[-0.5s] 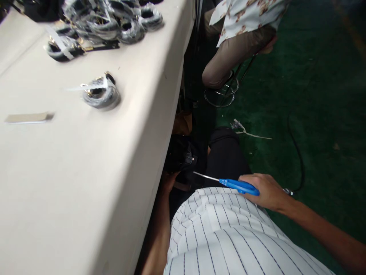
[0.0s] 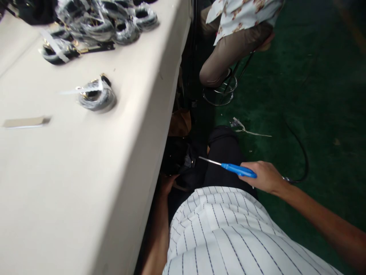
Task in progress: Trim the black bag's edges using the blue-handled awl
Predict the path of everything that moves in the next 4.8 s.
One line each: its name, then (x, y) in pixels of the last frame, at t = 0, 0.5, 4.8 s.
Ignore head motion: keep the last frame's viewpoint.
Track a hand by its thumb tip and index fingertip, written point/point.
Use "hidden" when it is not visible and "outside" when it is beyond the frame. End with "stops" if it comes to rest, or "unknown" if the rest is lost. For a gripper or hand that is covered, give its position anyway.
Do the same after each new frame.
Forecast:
blue-handled awl: (234, 169) (242, 164) hidden
black bag: (184, 163) (185, 163) (201, 140)
left hand: (180, 172)/(175, 166) (179, 171)/(173, 167) (212, 157)/(189, 137)

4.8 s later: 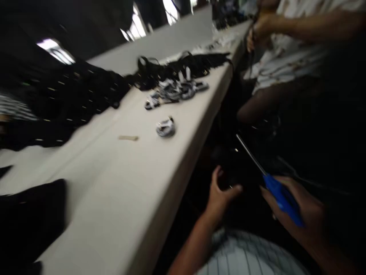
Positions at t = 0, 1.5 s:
black bag: (234, 174) (259, 198)
left hand: (245, 192)/(222, 169) (259, 236)/(244, 198)

